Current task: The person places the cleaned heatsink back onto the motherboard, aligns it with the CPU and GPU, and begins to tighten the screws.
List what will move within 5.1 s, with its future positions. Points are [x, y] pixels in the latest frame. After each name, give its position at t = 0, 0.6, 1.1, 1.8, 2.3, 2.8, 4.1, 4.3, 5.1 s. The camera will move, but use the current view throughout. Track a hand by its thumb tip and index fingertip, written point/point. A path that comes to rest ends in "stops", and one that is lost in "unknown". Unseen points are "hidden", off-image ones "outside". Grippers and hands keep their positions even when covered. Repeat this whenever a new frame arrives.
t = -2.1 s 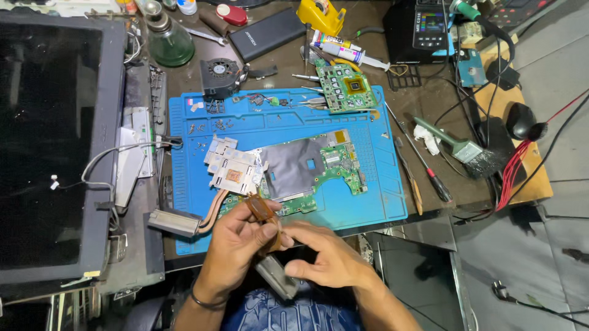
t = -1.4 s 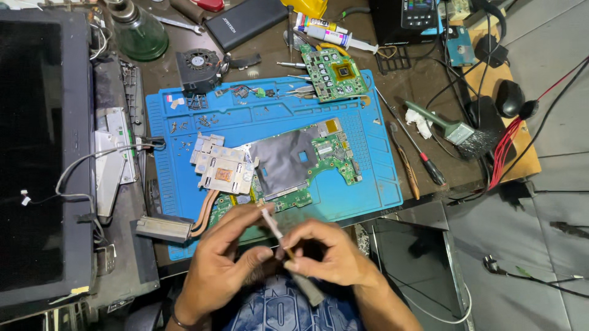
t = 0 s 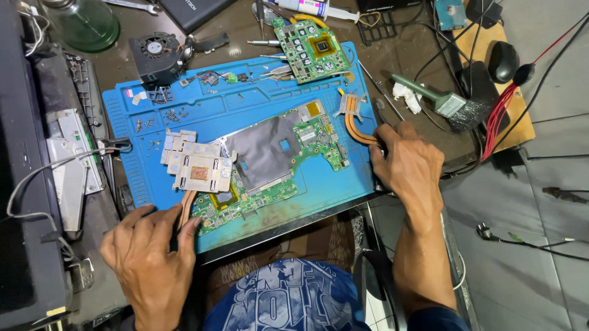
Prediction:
large heatsink with silver plate: [192, 186] [192, 189] [184, 185] [287, 178] [373, 184] [471, 182] [391, 125] [390, 123] [387, 128]
left hand: [195, 219]/[180, 210] [202, 212]/[181, 205] [185, 204]/[175, 207] [262, 218]/[264, 205] [356, 215]/[356, 203] [393, 233]/[398, 203] [213, 231]/[183, 197] [222, 240]/[188, 197] [215, 230]/[182, 200]
right hand: [374, 146]/[383, 139] [372, 149]/[379, 133] [432, 140]/[436, 132] [315, 214]/[314, 203] [354, 220]/[351, 201] [461, 194]/[437, 185] [402, 119]/[398, 128] [404, 131]/[404, 126] [330, 172]/[340, 145]

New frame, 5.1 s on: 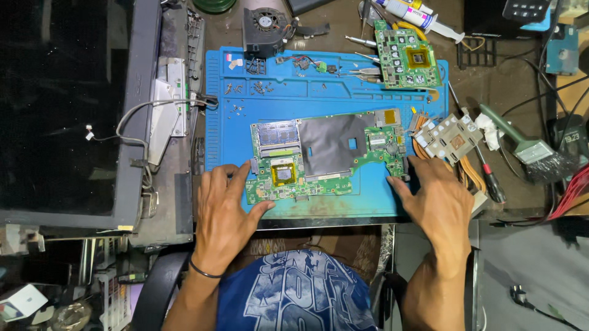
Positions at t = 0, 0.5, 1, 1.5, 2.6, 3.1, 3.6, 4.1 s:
green laptop motherboard: [325, 154] [320, 159] [310, 165] [315, 163] [315, 167] [317, 166] [323, 160] [326, 160]
green-handled paintbrush: [525, 146] [525, 146] [525, 146] [525, 146] [525, 146] [524, 146] [465, 167] [350, 210]
left hand: [270, 202]/[249, 165] [246, 178]/[238, 158] [240, 180]/[230, 164] [243, 177]/[232, 161] [248, 178]/[238, 156] [246, 169]/[239, 145] [246, 177]/[237, 153] [250, 168]/[248, 144]
right hand: [391, 181]/[409, 159] [383, 193]/[403, 180] [442, 192]/[439, 192] outside [504, 159]/[509, 148] [524, 161]/[541, 129] unknown

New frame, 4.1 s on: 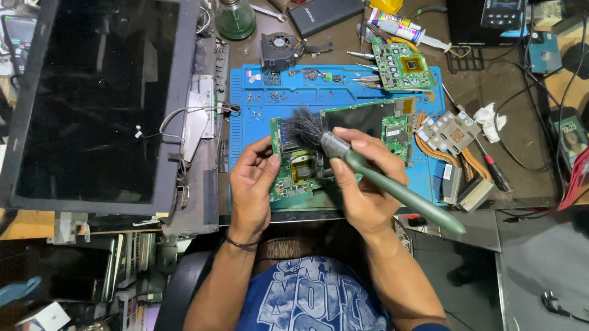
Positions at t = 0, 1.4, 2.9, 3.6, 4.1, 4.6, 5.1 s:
green-handled paintbrush: [362, 168] [385, 199] [375, 172] [488, 177] [478, 166] [395, 178] [431, 185]
left hand: [272, 156]/[270, 137] [274, 157]/[270, 140] [275, 160]/[271, 145] [273, 163]/[265, 148] [276, 162]/[268, 145] [277, 160]/[271, 148] [284, 163]/[271, 151]
right hand: [329, 161]/[352, 148] [371, 201]/[367, 188] [362, 163]/[366, 156] [459, 165]/[477, 155] [448, 159]/[460, 147] [385, 185]/[392, 169] [403, 171]/[408, 163]

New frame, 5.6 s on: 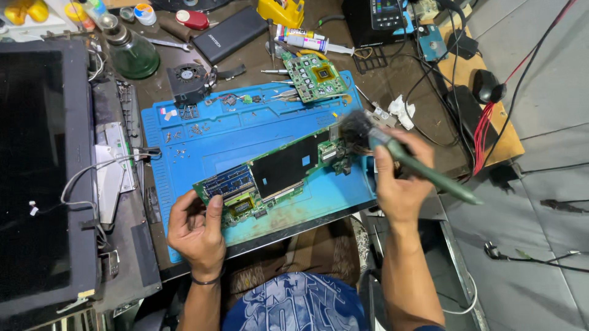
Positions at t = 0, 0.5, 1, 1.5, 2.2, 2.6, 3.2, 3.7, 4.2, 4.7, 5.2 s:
green laptop motherboard: [273, 177] [273, 175] [268, 169] [264, 175] [262, 185] [266, 181] [254, 195] [262, 194] stops
green-handled paintbrush: [401, 155] [368, 161] [406, 161] [441, 132] hidden hidden [435, 142] stops
small green graphics card: [314, 76] [314, 76] [314, 76] [314, 76] [310, 74] [308, 72] [274, 142] [252, 162] [264, 173] [267, 171] [269, 172]
left hand: [217, 201]/[195, 193] [215, 202]/[195, 192] [209, 198]/[192, 185] [211, 208]/[194, 195] [208, 220]/[190, 201] [212, 214]/[191, 193] [216, 188]/[209, 172] [218, 185]/[212, 169] [228, 174]/[228, 160] [236, 172]/[236, 160] [236, 172]/[237, 160]
right hand: [380, 151]/[396, 138] [355, 168]/[365, 155] [386, 166]/[399, 143] [434, 128]/[447, 113] [333, 103]/[317, 51] [326, 104]/[313, 48] [278, 183]/[298, 133] [276, 190]/[284, 148] [306, 154]/[272, 115] [300, 149]/[277, 125] [300, 147]/[281, 131]

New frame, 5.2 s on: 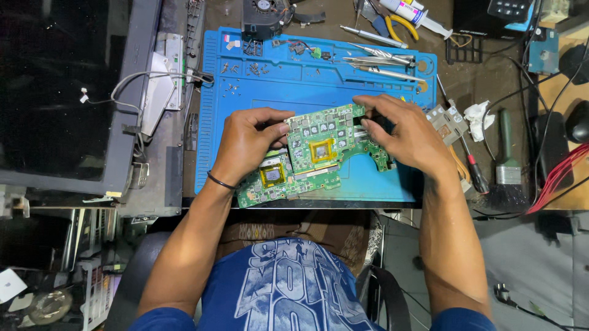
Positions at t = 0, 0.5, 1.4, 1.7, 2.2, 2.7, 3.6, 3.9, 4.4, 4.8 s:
green laptop motherboard: [313, 160] [313, 160] [313, 160] [313, 160] [313, 160] [313, 160] [313, 160] [314, 151] stops
left hand: [287, 127]/[291, 114] [292, 134]/[293, 113] [298, 181]/[295, 116] [298, 181]/[294, 117] [299, 180]/[295, 117] [301, 182]/[291, 119] [303, 183]/[287, 120] [301, 182]/[289, 120] [302, 172]/[304, 111] [297, 182]/[300, 112]
right hand: [364, 122]/[351, 98] [365, 124]/[353, 104] [330, 174]/[344, 107] [329, 174]/[341, 109] [327, 173]/[341, 110] [328, 174]/[338, 107] [336, 174]/[361, 104] [369, 167]/[387, 141] [378, 184]/[387, 160] [376, 185]/[386, 161]

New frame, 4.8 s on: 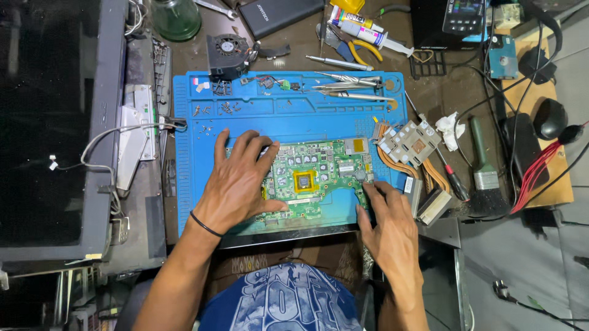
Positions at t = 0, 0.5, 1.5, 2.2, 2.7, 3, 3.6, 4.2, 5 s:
left hand: [282, 214]/[275, 146] [284, 213]/[278, 143] [396, 262]/[451, 268] [276, 303]/[289, 297] [261, 283]/[271, 266] [289, 302]/[297, 286] [293, 298]/[304, 290] [230, 251]/[227, 229] [233, 260]/[214, 266]
right hand: [360, 208]/[366, 183] [428, 256]/[426, 218] [525, 260]/[533, 218] [329, 322]/[311, 296] [364, 243]/[368, 251] [343, 230]/[342, 221] [244, 268]/[228, 254] [332, 218]/[349, 223] [336, 216]/[351, 234]

